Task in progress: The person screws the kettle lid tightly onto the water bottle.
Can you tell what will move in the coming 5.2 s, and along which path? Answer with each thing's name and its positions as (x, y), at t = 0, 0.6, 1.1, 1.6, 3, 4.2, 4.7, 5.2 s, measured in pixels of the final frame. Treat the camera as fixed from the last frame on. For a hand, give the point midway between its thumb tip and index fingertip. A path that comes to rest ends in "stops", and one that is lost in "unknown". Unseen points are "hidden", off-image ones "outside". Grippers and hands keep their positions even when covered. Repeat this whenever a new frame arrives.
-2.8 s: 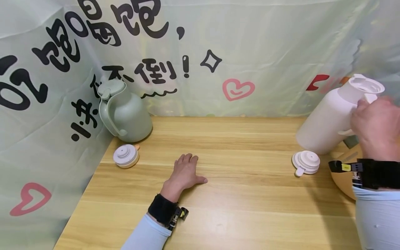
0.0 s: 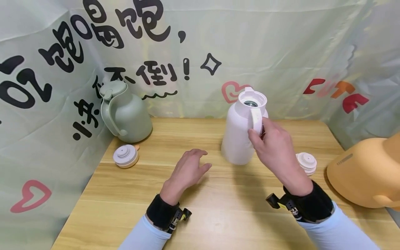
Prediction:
white thermos jug: (242, 129) (221, 128) (221, 131) (215, 136) stops
white thermos lid with lever: (306, 163) (306, 163) (306, 163) (306, 163) (293, 159) (271, 154) (270, 144) (269, 135)
left hand: (212, 159) (219, 136) (221, 132) (207, 132) (199, 132) stops
right hand: (257, 130) (225, 131) (233, 138) (257, 145) (301, 158) (276, 156) (277, 146) (271, 137)

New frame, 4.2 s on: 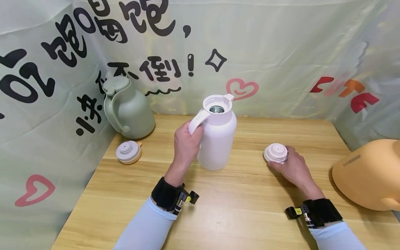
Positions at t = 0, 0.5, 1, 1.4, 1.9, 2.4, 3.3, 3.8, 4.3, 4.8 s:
white thermos lid with lever: (276, 153) (275, 143) (275, 134) (279, 119) (279, 113) (275, 115) (265, 99) (242, 79) (226, 91) (222, 97)
left hand: (203, 130) (203, 130) (203, 130) (204, 130) (205, 128) (205, 127) (208, 129) (217, 132) (220, 135) (220, 135)
right hand: (280, 156) (282, 145) (277, 136) (280, 125) (279, 117) (279, 118) (272, 97) (252, 67) (224, 83) (220, 92)

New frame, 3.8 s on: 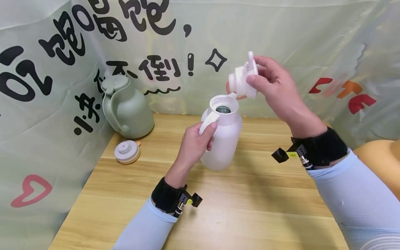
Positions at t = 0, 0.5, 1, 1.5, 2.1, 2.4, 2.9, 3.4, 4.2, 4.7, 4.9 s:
white thermos lid with lever: (244, 79) (229, 91) (224, 97) stops
right hand: (253, 67) (225, 83) (221, 92) (221, 96) (221, 98) (221, 97) (222, 96) (225, 92) (226, 97) (226, 101) (225, 101)

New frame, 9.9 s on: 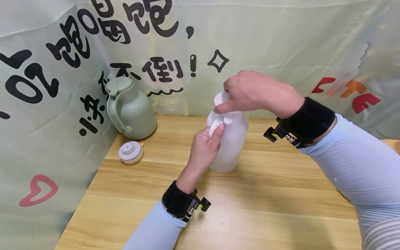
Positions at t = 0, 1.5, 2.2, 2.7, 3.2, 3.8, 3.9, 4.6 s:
white thermos jug: (227, 138) (228, 137) (228, 137) (228, 137) (228, 138) (223, 136) (219, 133) (185, 115)
white thermos lid with lever: (226, 101) (228, 104) (228, 104) (227, 103) (228, 104) (224, 101) (220, 99) (177, 82)
left hand: (224, 136) (221, 134) (222, 133) (223, 132) (224, 133) (217, 131) (213, 130) (176, 108)
right hand: (229, 106) (227, 108) (226, 107) (226, 106) (226, 107) (243, 101) (245, 102) (244, 143)

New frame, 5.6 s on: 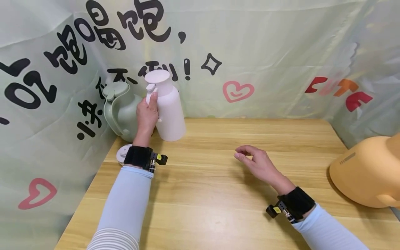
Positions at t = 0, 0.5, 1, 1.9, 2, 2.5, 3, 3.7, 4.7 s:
orange kettle: (370, 171) (370, 171) (370, 171) (370, 171) (370, 171) (370, 171) (394, 157) (371, 150) (350, 146)
left hand: (158, 98) (155, 98) (177, 127) (201, 164) stops
right hand: (239, 153) (248, 150) (264, 153) (350, 153) (365, 154) outside outside outside (391, 150)

